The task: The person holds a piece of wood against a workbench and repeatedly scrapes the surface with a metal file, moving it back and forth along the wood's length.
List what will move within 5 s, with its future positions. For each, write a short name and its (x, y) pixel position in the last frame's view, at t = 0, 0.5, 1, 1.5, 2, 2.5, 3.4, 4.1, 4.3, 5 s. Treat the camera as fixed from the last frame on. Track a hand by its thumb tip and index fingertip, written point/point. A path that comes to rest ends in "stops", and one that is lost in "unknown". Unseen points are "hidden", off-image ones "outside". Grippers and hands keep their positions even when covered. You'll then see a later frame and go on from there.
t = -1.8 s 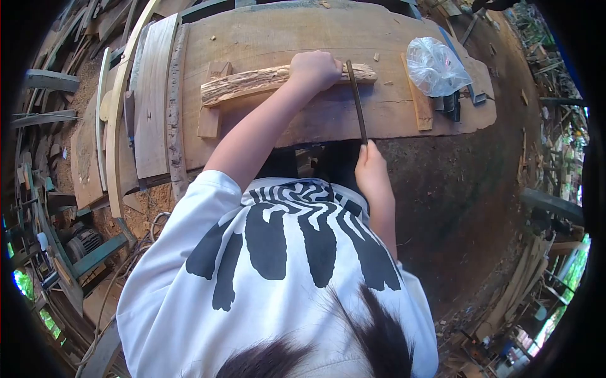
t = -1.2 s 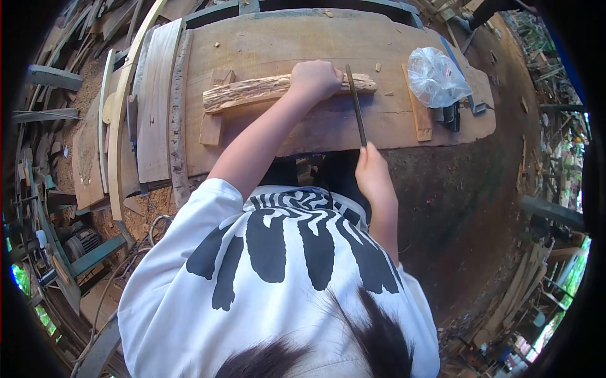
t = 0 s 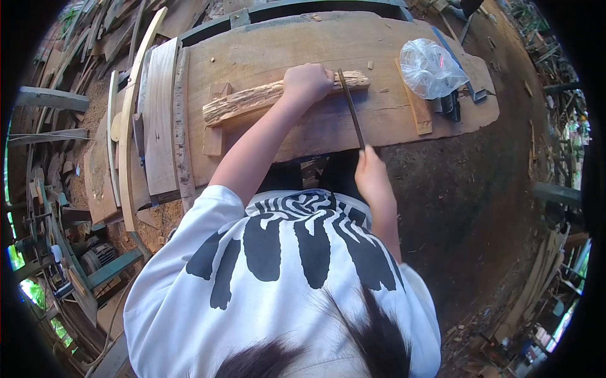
long dark metal file: (352, 108) (341, 77) (341, 78) (349, 98) (349, 100) (344, 86) (352, 111) (351, 108) (341, 76) (340, 74)
right hand: (360, 149)/(360, 151) (352, 116)/(354, 119) (353, 117)/(354, 120) (359, 140)/(360, 143) (357, 141)/(358, 145) (354, 127)/(357, 130) (361, 151)/(362, 154) (361, 150)/(362, 152) (352, 114)/(353, 118) (350, 112)/(352, 114)

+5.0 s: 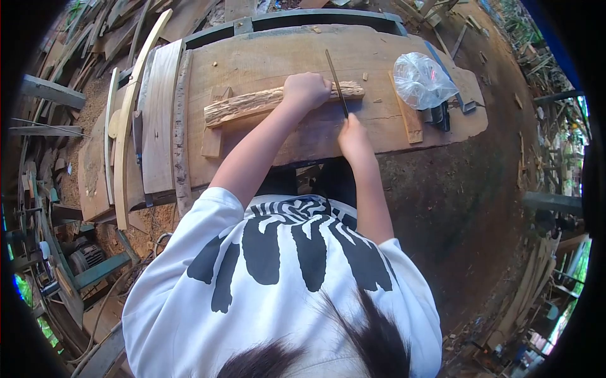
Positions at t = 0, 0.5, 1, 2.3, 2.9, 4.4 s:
long dark metal file: (337, 83) (348, 117) (343, 104) (339, 91) (336, 82) (340, 95)
right hand: (345, 120)/(347, 122) (357, 158)/(358, 160) (349, 146)/(351, 147) (346, 131)/(348, 133) (345, 120)/(346, 124) (348, 136)/(350, 138)

